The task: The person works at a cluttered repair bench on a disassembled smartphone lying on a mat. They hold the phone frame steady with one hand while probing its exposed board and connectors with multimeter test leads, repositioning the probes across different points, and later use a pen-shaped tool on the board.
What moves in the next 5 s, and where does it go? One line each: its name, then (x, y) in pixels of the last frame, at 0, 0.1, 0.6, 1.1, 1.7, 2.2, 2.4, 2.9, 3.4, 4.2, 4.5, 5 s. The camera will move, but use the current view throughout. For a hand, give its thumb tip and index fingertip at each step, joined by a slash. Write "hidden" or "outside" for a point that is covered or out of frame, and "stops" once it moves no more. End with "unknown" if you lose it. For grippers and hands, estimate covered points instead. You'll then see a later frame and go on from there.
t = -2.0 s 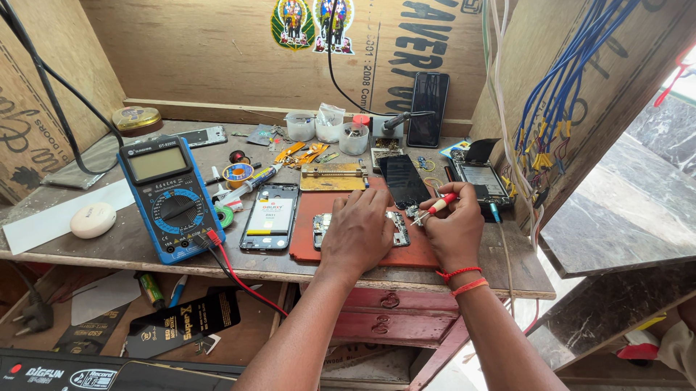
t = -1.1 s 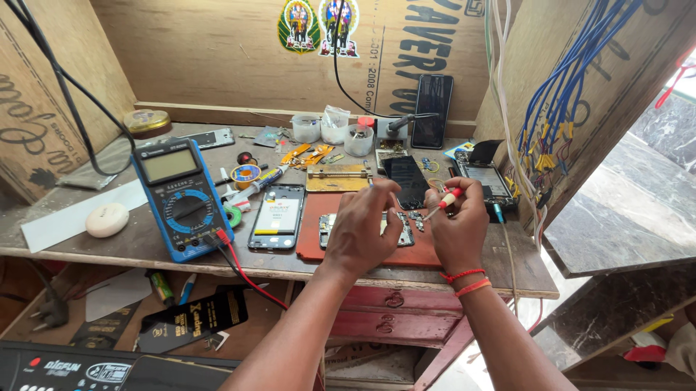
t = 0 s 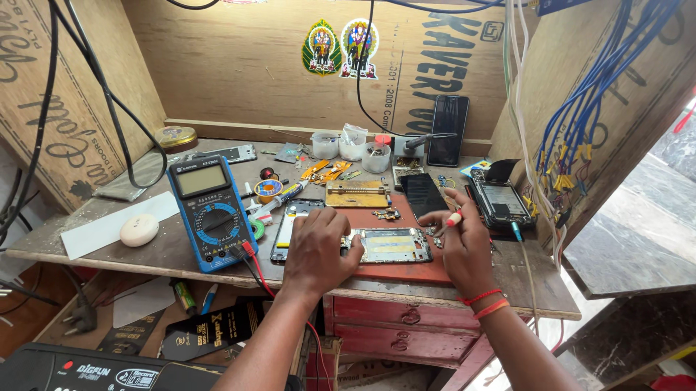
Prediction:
red and cream screwdriver: (454, 219) (457, 220) (371, 211) (353, 214) (357, 218) stops
left hand: (356, 239)/(343, 235) (354, 239)/(340, 245) (360, 251)/(333, 265) (359, 246)/(333, 262) (359, 246)/(335, 262) (360, 246)/(336, 262) (359, 245)/(336, 261) (361, 244)/(338, 261) (346, 230)/(335, 236) (347, 237)/(334, 237) (346, 236)/(333, 236) (356, 243)/(336, 257)
right hand: (443, 212)/(443, 190) (438, 215)/(437, 193) (368, 226)/(379, 217) (364, 223)/(373, 216) (378, 224)/(383, 217) (390, 215)/(399, 213) (416, 219)/(423, 219) (455, 201)/(449, 207) (444, 213)/(437, 214) (433, 213)/(428, 215) (434, 214)/(429, 216) (454, 208)/(444, 210)

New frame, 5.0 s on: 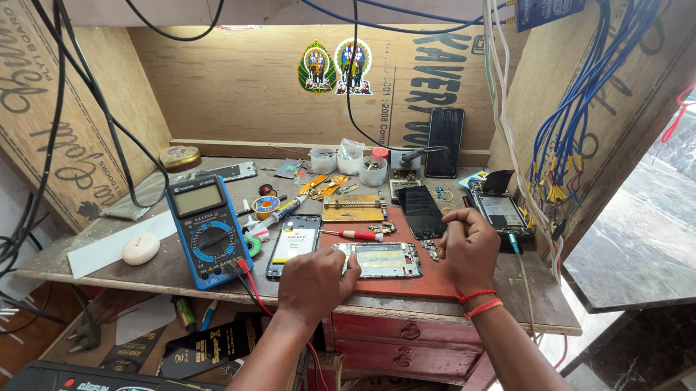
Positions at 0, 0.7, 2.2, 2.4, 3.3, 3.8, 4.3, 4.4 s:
left hand: (354, 257)/(335, 272) (358, 275)/(329, 288) (364, 271)/(339, 225) (362, 273)/(339, 232) (357, 271)/(336, 239) stops
right hand: (453, 220)/(444, 222) (461, 220)/(449, 222) (454, 212)/(439, 230) (449, 214)/(435, 230) (438, 212)/(430, 233) (439, 211)/(431, 232) (437, 209)/(430, 231) (436, 217)/(430, 238)

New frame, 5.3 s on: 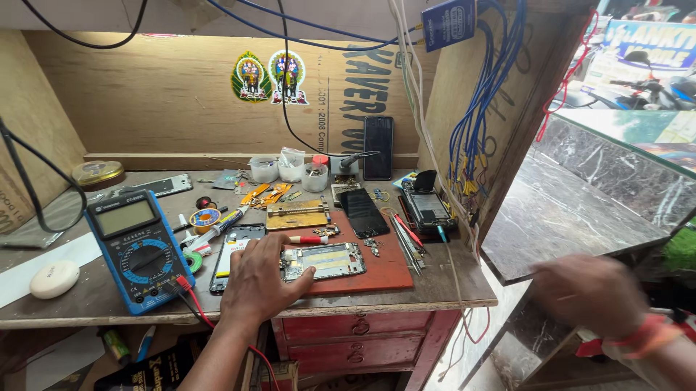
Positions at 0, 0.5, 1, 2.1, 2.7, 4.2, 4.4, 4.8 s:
blue and silver pen-shaped tool: hidden hidden hidden hidden hidden (537, 279) (422, 233) (358, 219)
left hand: (311, 272)/(286, 244) (304, 270)/(284, 246) (321, 283)/(309, 242) (314, 282)/(289, 236) (313, 280)/(289, 237) (314, 278)/(291, 237) (314, 280)/(292, 236) (308, 273)/(288, 234)
right hand: (546, 285)/(541, 273) (369, 240)/(369, 236) (372, 252)/(366, 236) (399, 242)/(387, 218) (394, 236)/(384, 218) (511, 293)/(515, 286) (413, 231)/(412, 234) (348, 217)/(349, 226)

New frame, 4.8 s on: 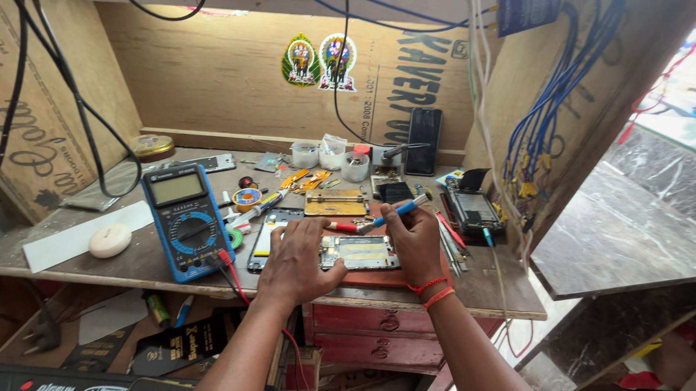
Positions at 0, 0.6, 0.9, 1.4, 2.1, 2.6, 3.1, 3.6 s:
blue and silver pen-shaped tool: (396, 213) (370, 230) (371, 231) (397, 215) (406, 209) (378, 227) (374, 229) (377, 237)
left hand: (341, 263)/(324, 221) (327, 256)/(324, 224) (326, 255)/(324, 223) stops
right hand: (386, 210)/(385, 220) (361, 232)/(366, 230) (364, 229)/(368, 231) (382, 215)/(383, 215) (398, 215)/(419, 200) (373, 231)/(374, 223) (369, 234)/(368, 228) (374, 235)/(372, 230)

